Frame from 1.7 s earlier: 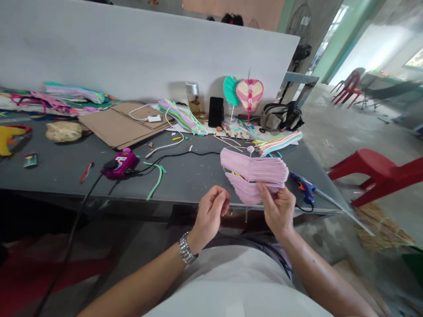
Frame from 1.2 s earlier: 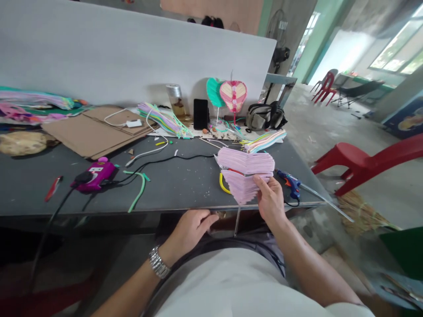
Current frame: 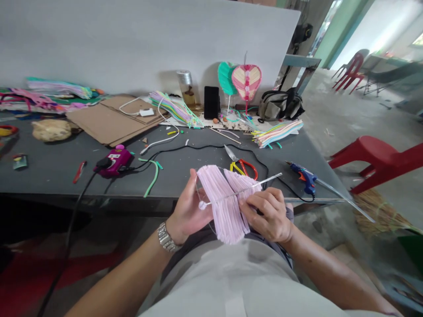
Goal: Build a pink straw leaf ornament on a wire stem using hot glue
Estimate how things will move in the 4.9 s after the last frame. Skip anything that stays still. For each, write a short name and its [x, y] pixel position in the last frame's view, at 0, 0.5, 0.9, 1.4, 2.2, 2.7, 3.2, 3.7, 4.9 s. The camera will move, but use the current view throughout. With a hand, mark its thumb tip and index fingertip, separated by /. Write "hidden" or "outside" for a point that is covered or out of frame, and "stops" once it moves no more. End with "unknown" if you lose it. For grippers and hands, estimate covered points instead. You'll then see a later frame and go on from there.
pink straw leaf ornament on wire stem: [227, 201] [232, 206] [233, 206] [241, 205] [234, 210] [232, 215] [233, 211] [235, 210] [236, 210]
blue hot glue gun: [305, 177] [305, 177] [305, 177] [306, 177] [298, 178] [283, 198] [265, 222] [263, 222] hidden
left hand: [199, 168]/[229, 185] [199, 157]/[227, 184] [240, 199]/[238, 198] [245, 201]/[243, 199] [233, 207]/[232, 207] [231, 211]/[231, 210] [231, 210]/[232, 207] [231, 207]/[234, 201] [231, 211]/[235, 208]
right hand: [248, 208]/[238, 209] [252, 209]/[244, 211] [250, 206]/[243, 210] [302, 182]/[306, 178] [297, 189]/[292, 186] unknown

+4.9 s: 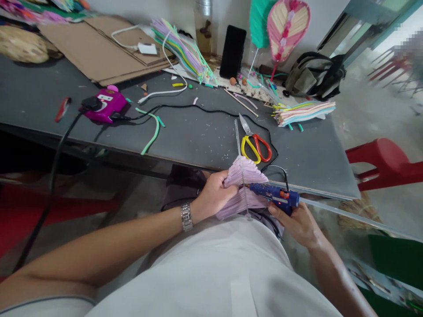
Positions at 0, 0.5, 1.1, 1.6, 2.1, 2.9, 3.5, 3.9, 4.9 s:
pink straw leaf ornament on wire stem: [244, 188] [244, 188] [244, 188] [244, 188] [243, 185] [252, 198] [253, 201] stops
blue hot glue gun: hidden [280, 195] [280, 194] [281, 194] [320, 169] [327, 171] stops
left hand: [238, 188]/[242, 186] [237, 187]/[241, 185] [237, 187]/[240, 186] [238, 186]/[242, 183] [237, 185]/[240, 177] [247, 195]/[249, 189] [256, 189]/[256, 192] [256, 192]/[254, 194] [257, 192]/[256, 197]

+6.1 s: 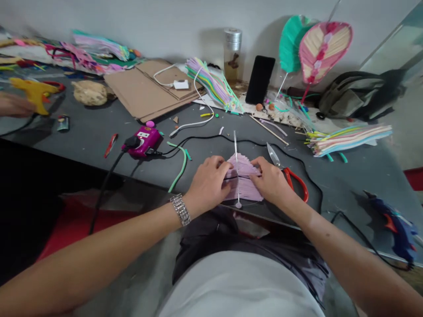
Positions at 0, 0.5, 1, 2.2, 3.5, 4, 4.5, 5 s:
pink straw leaf ornament on wire stem: [239, 179] [237, 177] [237, 177] [236, 179] [238, 185] stops
left hand: [227, 182]/[231, 171] [228, 182]/[232, 179] [228, 184]/[231, 182] [236, 179]/[233, 175] [246, 172]/[251, 172] [246, 172]/[253, 171] [251, 171]/[252, 172] [250, 168]/[253, 169]
right hand: [253, 175]/[250, 166] [250, 177]/[243, 175] [248, 181]/[241, 176] [250, 186]/[240, 185] [267, 178]/[265, 180] [265, 173]/[264, 178] [266, 172]/[265, 176] [266, 172]/[262, 169]

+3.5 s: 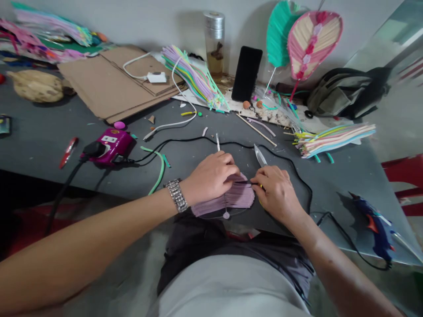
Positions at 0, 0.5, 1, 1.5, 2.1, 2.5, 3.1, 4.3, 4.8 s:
pink straw leaf ornament on wire stem: [223, 193] [224, 193] [225, 196] [224, 195] [225, 196] [229, 204] [241, 213] [249, 215] [251, 215]
left hand: [232, 179]/[237, 179] [232, 178]/[240, 177] [238, 178]/[238, 178] [237, 174]/[239, 175] [239, 180]/[240, 182] [240, 186]/[244, 185] [250, 198]/[248, 194] [256, 198]/[245, 199] [256, 194]/[252, 190]
right hand: [255, 184]/[252, 186] [253, 179]/[252, 183] [254, 177]/[253, 182] [253, 178]/[250, 174] [248, 189]/[248, 193] [252, 191]/[248, 189] [262, 192]/[259, 181] [253, 185]/[252, 180] [254, 187]/[251, 186]

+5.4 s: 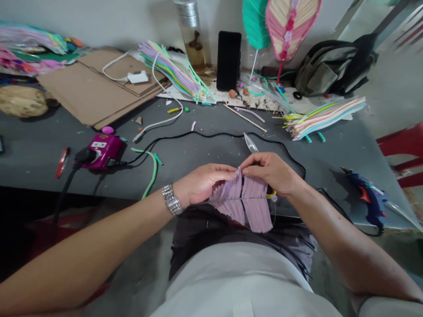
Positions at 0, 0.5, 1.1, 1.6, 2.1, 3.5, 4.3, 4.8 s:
pink straw leaf ornament on wire stem: [243, 199] [242, 199] [246, 199] [246, 196] [252, 182] [251, 190] stops
blue hot glue gun: [369, 195] [369, 195] [369, 195] [369, 195] [368, 197] [276, 177] [281, 189] [278, 188]
left hand: [243, 176]/[241, 175] [243, 177]/[240, 175] [243, 178]/[244, 175] [239, 180]/[242, 176] [244, 171]/[242, 168] [257, 173]/[253, 173] [258, 169]/[255, 170] [255, 169]/[254, 171]
right hand: [242, 172]/[240, 171] [241, 172]/[239, 171] [245, 171]/[240, 170] [243, 169]/[242, 165] [372, 201]/[372, 218] [261, 189]/[262, 199] [271, 193]/[273, 197] [270, 194]/[273, 200]

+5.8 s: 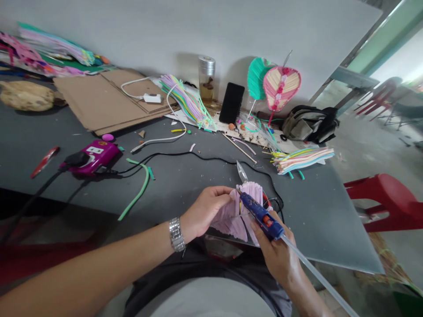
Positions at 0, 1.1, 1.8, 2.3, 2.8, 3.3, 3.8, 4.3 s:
blue hot glue gun: [263, 218] [260, 220] [255, 219] [253, 221] [253, 221] [252, 221] [252, 222] [255, 224]
left hand: [243, 197]/[241, 197] [234, 199]/[227, 201] stops
right hand: [253, 223]/[254, 225] [252, 225]/[251, 221] [251, 226]/[253, 229] [254, 227]/[252, 228] [253, 229]/[250, 229] [252, 227]/[248, 225] [253, 228]/[250, 230] [251, 230]/[253, 234]

